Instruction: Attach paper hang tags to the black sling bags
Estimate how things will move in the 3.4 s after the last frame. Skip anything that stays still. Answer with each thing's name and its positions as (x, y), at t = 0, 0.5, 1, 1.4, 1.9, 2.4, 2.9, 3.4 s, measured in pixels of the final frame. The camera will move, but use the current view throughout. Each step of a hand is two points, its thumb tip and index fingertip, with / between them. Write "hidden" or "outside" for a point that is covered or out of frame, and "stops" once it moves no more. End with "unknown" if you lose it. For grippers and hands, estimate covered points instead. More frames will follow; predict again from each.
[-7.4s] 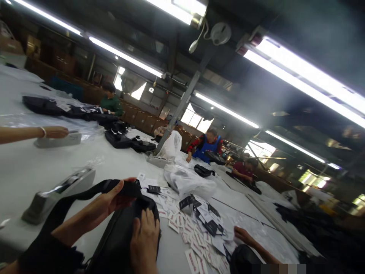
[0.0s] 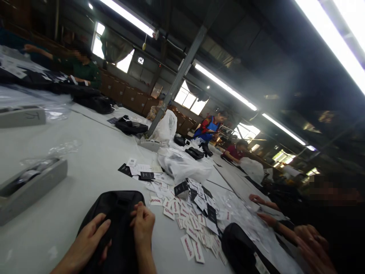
black sling bag: (114, 232) (116, 229) (118, 227) (106, 248) (100, 247) (101, 244) stops
white plastic hanger hook: hidden hidden (171, 209) (127, 248) (117, 233) (106, 219) (109, 223) (104, 214)
right hand: (141, 202)/(133, 211) (159, 189)/(156, 189) (169, 212)/(167, 212) (138, 233)/(136, 229) (112, 224)/(111, 228) (115, 224)/(118, 221) (114, 231)/(115, 222) (108, 211)/(110, 212)

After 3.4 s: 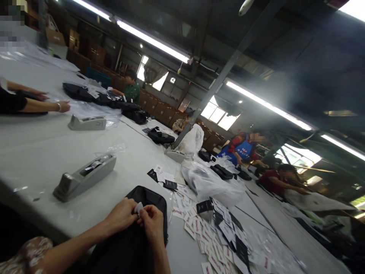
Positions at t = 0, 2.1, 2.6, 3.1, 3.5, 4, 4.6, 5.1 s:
black sling bag: (131, 236) hidden (129, 239) (128, 244) (118, 240) stops
white plastic hanger hook: (139, 209) hidden (137, 207) (132, 218) stops

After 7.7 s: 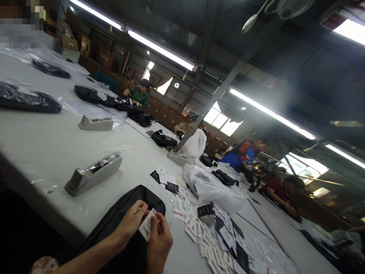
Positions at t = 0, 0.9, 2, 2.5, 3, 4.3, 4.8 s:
white hang tag with red logo: (148, 225) (148, 212) (146, 213) (144, 216) (145, 220) hidden hidden
black and white hang tag set: (205, 210) (205, 210) (205, 210) (205, 210) (205, 210) (205, 210) (203, 229)
left hand: (149, 203)/(147, 209) (153, 197)/(152, 201) (149, 204)/(146, 211) (147, 206)/(143, 214) (145, 209)/(142, 216) unknown
right hand: (154, 217)/(156, 213) (153, 208)/(149, 207) (150, 209)/(147, 209) (148, 211)/(144, 213) (146, 214)/(142, 215) unknown

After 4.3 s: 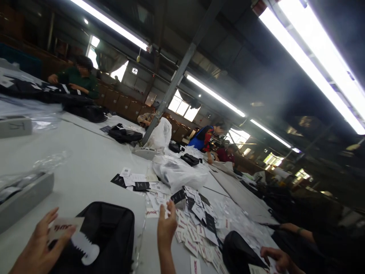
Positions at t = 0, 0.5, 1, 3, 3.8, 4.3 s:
black and white hang tag set: (179, 196) (178, 217) (176, 254) hidden hidden hidden

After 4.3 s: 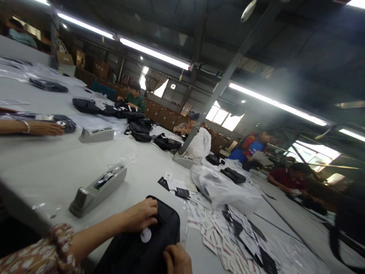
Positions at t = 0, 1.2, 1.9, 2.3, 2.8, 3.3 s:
black and white hang tag set: hidden (186, 273) (184, 269) (182, 249) (185, 245) (188, 249)
left hand: (156, 220)/(154, 222) (155, 221)/(153, 222) (155, 219)/(150, 222) (158, 198)/(156, 204) (165, 203)/(161, 208) (165, 212)/(164, 211)
right hand: (164, 245)/(164, 255) (159, 225)/(154, 228) (160, 222)/(154, 226) (165, 213)/(162, 211) (162, 210)/(158, 212) (164, 212)/(160, 213)

